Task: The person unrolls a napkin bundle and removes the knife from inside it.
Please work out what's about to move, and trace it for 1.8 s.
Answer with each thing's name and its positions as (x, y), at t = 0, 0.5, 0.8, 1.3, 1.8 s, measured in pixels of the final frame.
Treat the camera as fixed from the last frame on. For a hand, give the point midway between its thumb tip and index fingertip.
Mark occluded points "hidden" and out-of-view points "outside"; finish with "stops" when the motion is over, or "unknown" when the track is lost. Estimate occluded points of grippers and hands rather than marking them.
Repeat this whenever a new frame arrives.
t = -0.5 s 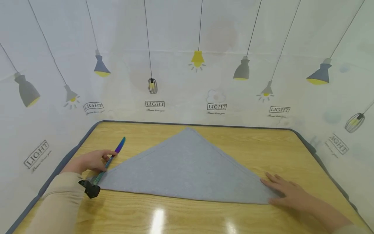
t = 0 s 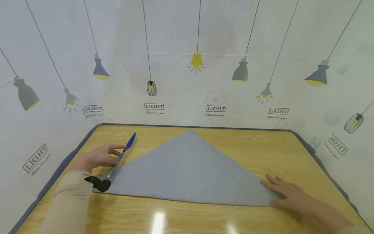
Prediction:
iridescent table knife: (122, 155) (128, 148) (130, 145) stops
left hand: (126, 154) (132, 147) (132, 145) stops

